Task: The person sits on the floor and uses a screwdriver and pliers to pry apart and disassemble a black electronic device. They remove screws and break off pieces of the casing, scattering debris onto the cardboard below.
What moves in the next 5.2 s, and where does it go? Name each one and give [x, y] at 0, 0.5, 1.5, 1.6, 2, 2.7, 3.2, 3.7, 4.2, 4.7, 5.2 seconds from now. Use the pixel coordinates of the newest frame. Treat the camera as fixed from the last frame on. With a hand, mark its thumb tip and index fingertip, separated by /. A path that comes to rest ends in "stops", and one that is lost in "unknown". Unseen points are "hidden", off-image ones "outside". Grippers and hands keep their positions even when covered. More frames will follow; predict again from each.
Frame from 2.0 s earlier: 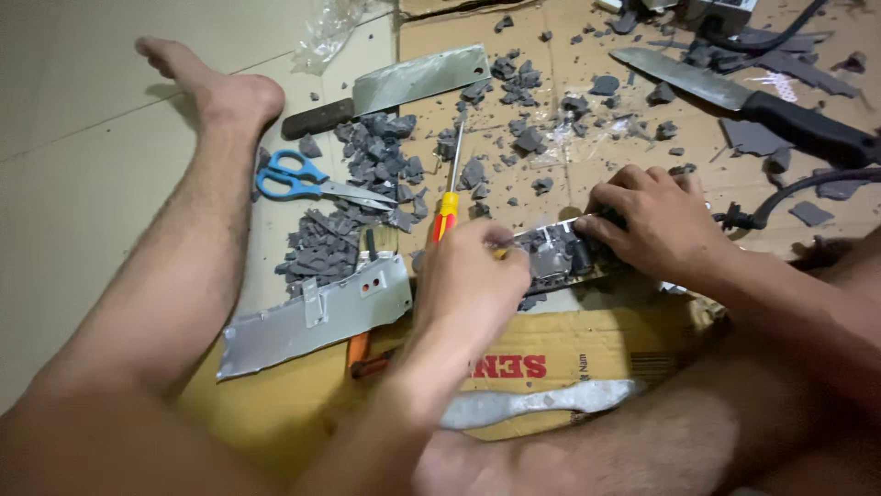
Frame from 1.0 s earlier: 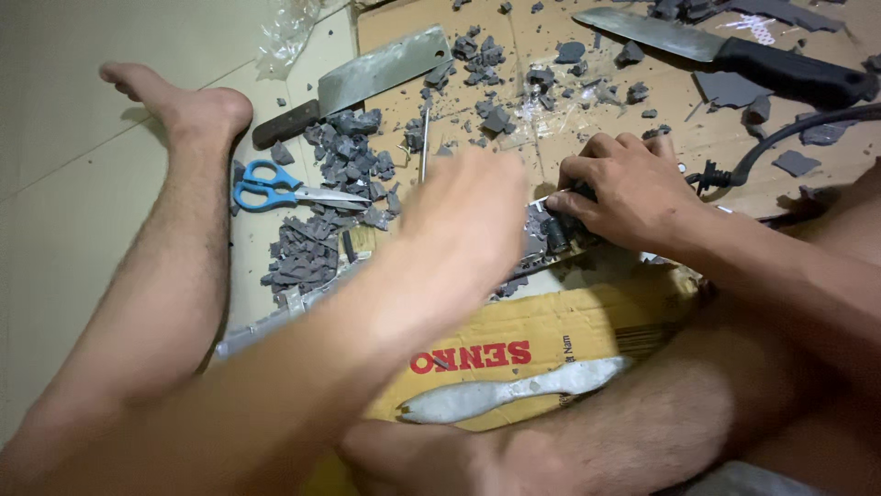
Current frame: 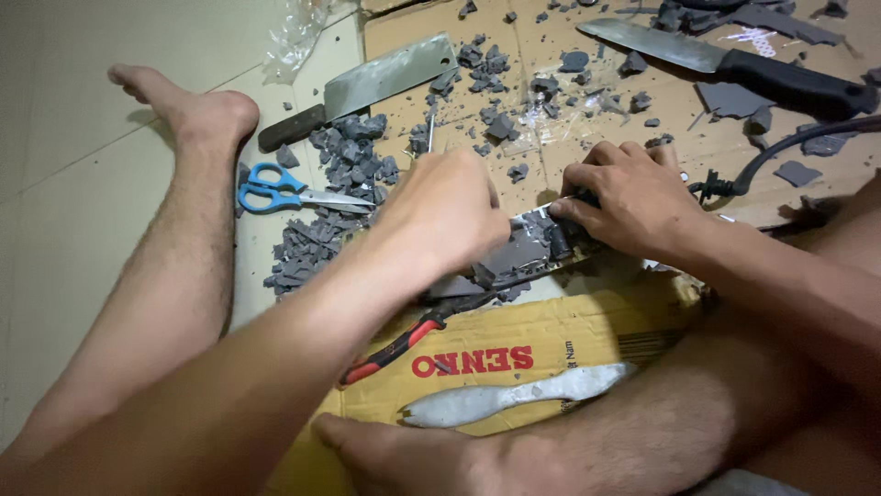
black electronic device with exposed circuit board: [564, 240] [564, 239] [568, 236] [567, 236] [567, 237] [559, 246] [554, 246] [533, 250] [548, 246] [571, 236] [567, 237]
left hand: [497, 226]/[491, 251] [513, 188]/[501, 206] [515, 268]/[512, 271] [511, 286]/[511, 258] [514, 264]/[516, 276] [477, 253]/[491, 274] [439, 219]/[452, 214] [454, 263]/[469, 277] [461, 264]/[459, 277] [467, 231]/[472, 233] [474, 213]/[492, 209]
right hand: [554, 203]/[568, 200] [555, 201]/[566, 198] [560, 206]/[575, 201] [558, 199]/[570, 198] [556, 202]/[574, 201] [521, 222]/[571, 212] [525, 232]/[562, 204] [538, 248]/[508, 228] [531, 231]/[530, 215] [588, 141]/[607, 172] [591, 146]/[592, 158]

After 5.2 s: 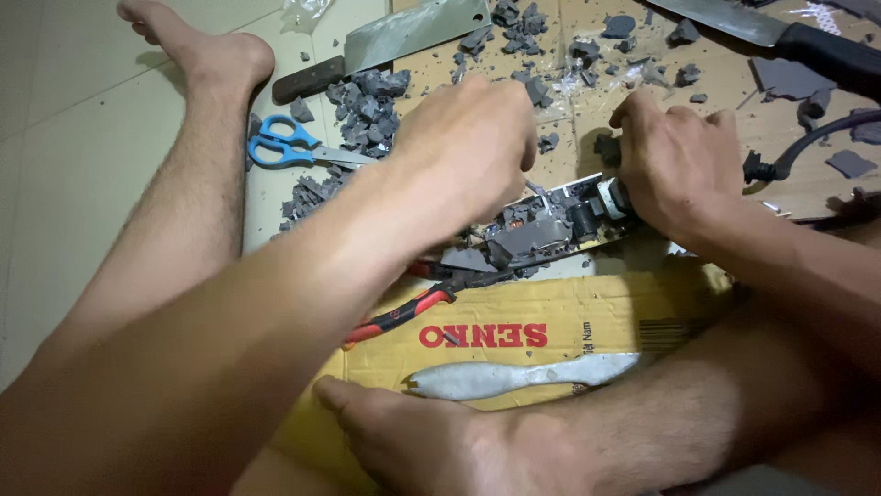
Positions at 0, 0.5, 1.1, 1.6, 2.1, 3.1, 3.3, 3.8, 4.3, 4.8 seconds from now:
flathead screwdriver with orange handle: [529, 183] [490, 179] [502, 176] [510, 175] [512, 174] [516, 173] [531, 174] [515, 157] hidden hidden
left hand: [503, 175]/[522, 173] [487, 185]/[498, 169] [537, 139]/[549, 149] [504, 174]/[506, 172] [588, 134]/[593, 141] [516, 155]/[509, 161] [530, 164]/[516, 155] [518, 151]/[503, 166] [521, 209]/[526, 214] [496, 204]/[508, 204]
right hand: [630, 118]/[628, 132] [628, 115]/[626, 135] [616, 131]/[622, 132] [623, 130]/[622, 131] [625, 161]/[628, 163] [617, 119]/[625, 122] stops

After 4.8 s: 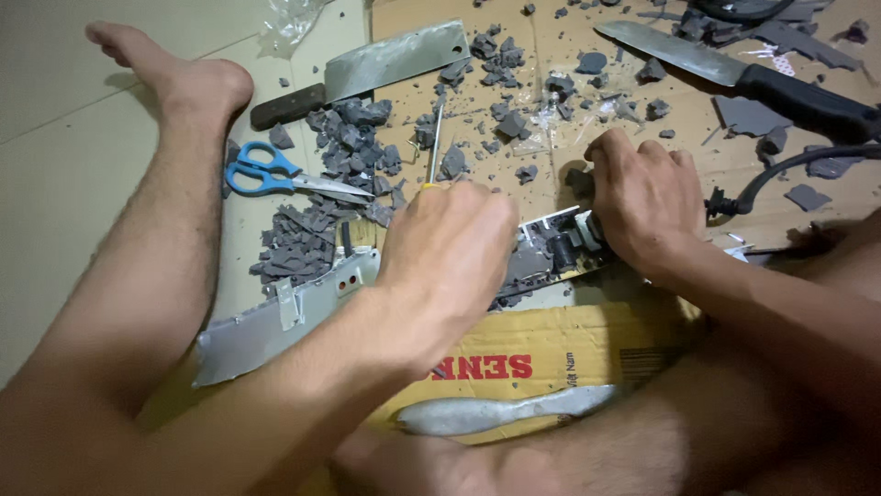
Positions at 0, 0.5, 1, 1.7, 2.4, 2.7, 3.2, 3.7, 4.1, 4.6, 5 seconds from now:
black electronic device with exposed circuit board: [569, 247] [573, 240] [564, 247] [566, 250] [571, 234] [588, 223] [581, 234] [569, 228] stops
left hand: [477, 243]/[489, 242] [513, 215]/[524, 224] [531, 163]/[525, 143] [514, 221]/[500, 231] [477, 284]/[497, 283] [498, 300]/[525, 299] [536, 334]/[550, 323] [577, 290]/[547, 289] [558, 294]/[537, 281] [552, 307]/[537, 283] [562, 300]/[554, 309]
right hand: [597, 155]/[597, 160] [593, 153]/[596, 159] [593, 163]/[599, 165] [596, 155]/[598, 161] [541, 221]/[559, 206] [577, 267]/[560, 205] [568, 285]/[551, 201] [561, 262]/[547, 205] [555, 267]/[555, 194] [560, 265]/[555, 194] [562, 265]/[551, 196]

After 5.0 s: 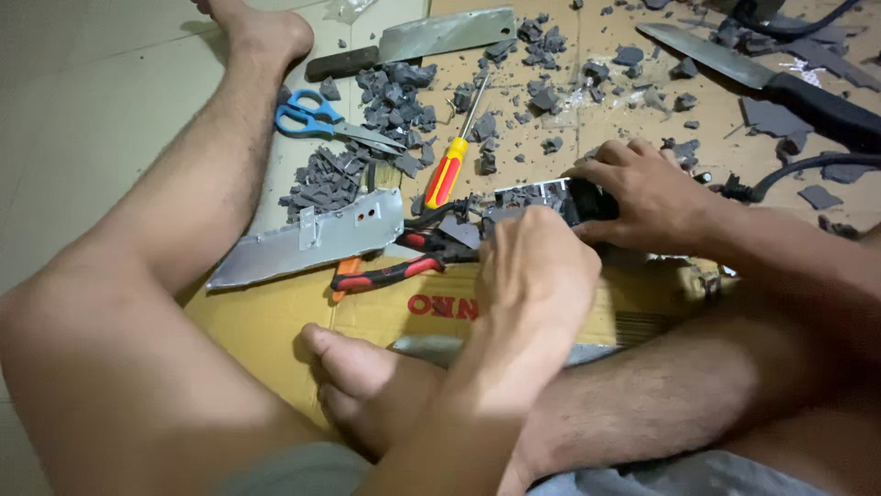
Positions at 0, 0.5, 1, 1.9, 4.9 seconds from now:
black electronic device with exposed circuit board: [589, 203] [592, 198] [601, 89] [559, 210] [585, 201]
flathead screwdriver with orange handle: hidden hidden [539, 160] [466, 195] [552, 181]
left hand: [567, 241]/[558, 257] [560, 206]/[534, 223] [526, 173]/[539, 211] [381, 230]/[307, 226] [264, 67]/[241, 38]
right hand: [572, 235]/[572, 172] [569, 233]/[577, 168] [562, 125]/[612, 93] [512, 252]/[531, 191] [585, 180]/[595, 135]

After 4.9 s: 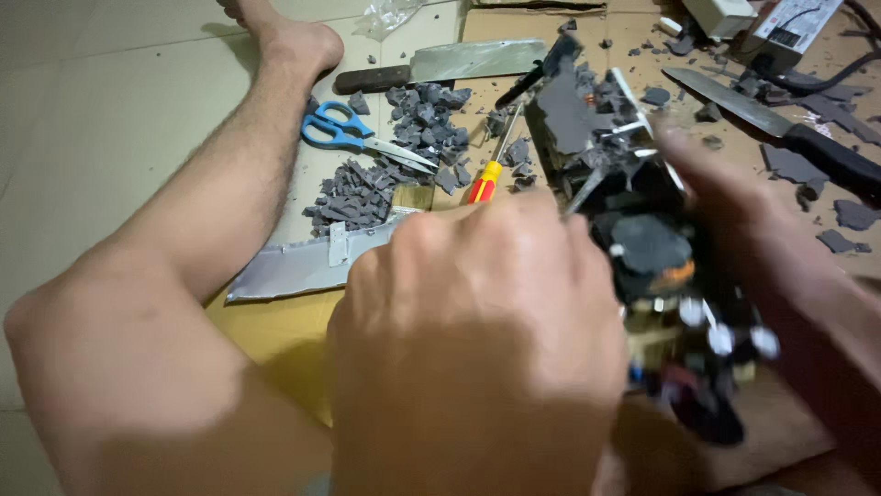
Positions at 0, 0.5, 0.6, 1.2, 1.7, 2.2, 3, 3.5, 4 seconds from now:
black electronic device with exposed circuit board: [640, 234] [624, 195] [630, 207] [624, 189] [611, 227] [609, 230] stops
flathead screwdriver with orange handle: [573, 207] [533, 267] [535, 268] [516, 252] hidden hidden hidden [533, 210] hidden
left hand: [299, 74]/[278, 44] [315, 42]/[321, 50] [318, 40]/[321, 47] [513, 239]/[490, 265] [553, 215]/[544, 241] [585, 169]/[580, 182] [547, 192]/[535, 205] [545, 211]/[528, 237] [564, 230]/[558, 225]
right hand: [644, 214]/[652, 171] [603, 193]/[589, 142] [608, 195]/[593, 148] [609, 220]/[629, 156] [597, 274]/[609, 200] [588, 278]/[605, 207] stops

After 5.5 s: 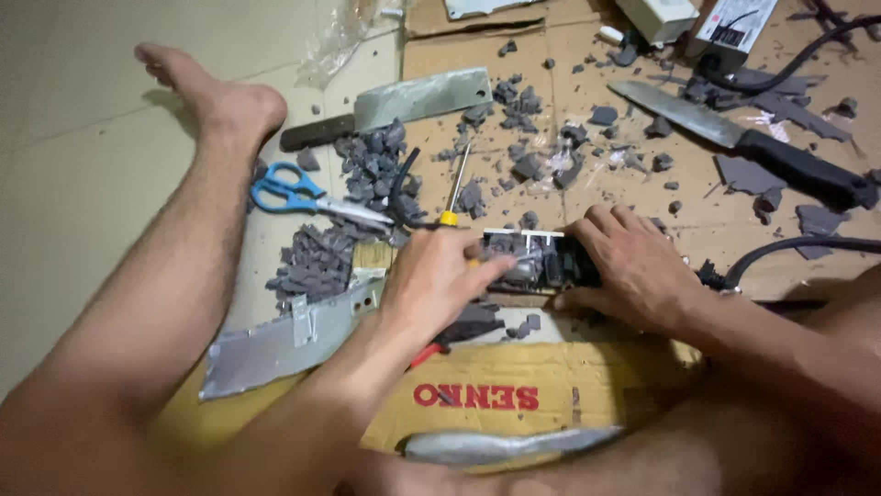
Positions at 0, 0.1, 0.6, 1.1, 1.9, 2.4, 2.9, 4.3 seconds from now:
flathead screwdriver with orange handle: [482, 262] [489, 257] [471, 253] [471, 278] hidden hidden hidden [483, 192]
left hand: [513, 270]/[480, 283] [515, 260]/[477, 272] [488, 252]/[468, 252] [499, 276]/[473, 292] [519, 265]/[505, 262] [512, 220]/[507, 213] [514, 211]/[499, 193] [520, 157]/[486, 172]
right hand: [557, 308]/[569, 238] [560, 307]/[571, 239] [548, 277]/[571, 234] [578, 227]/[570, 224] [592, 218]/[579, 217] [551, 296]/[572, 237] stops

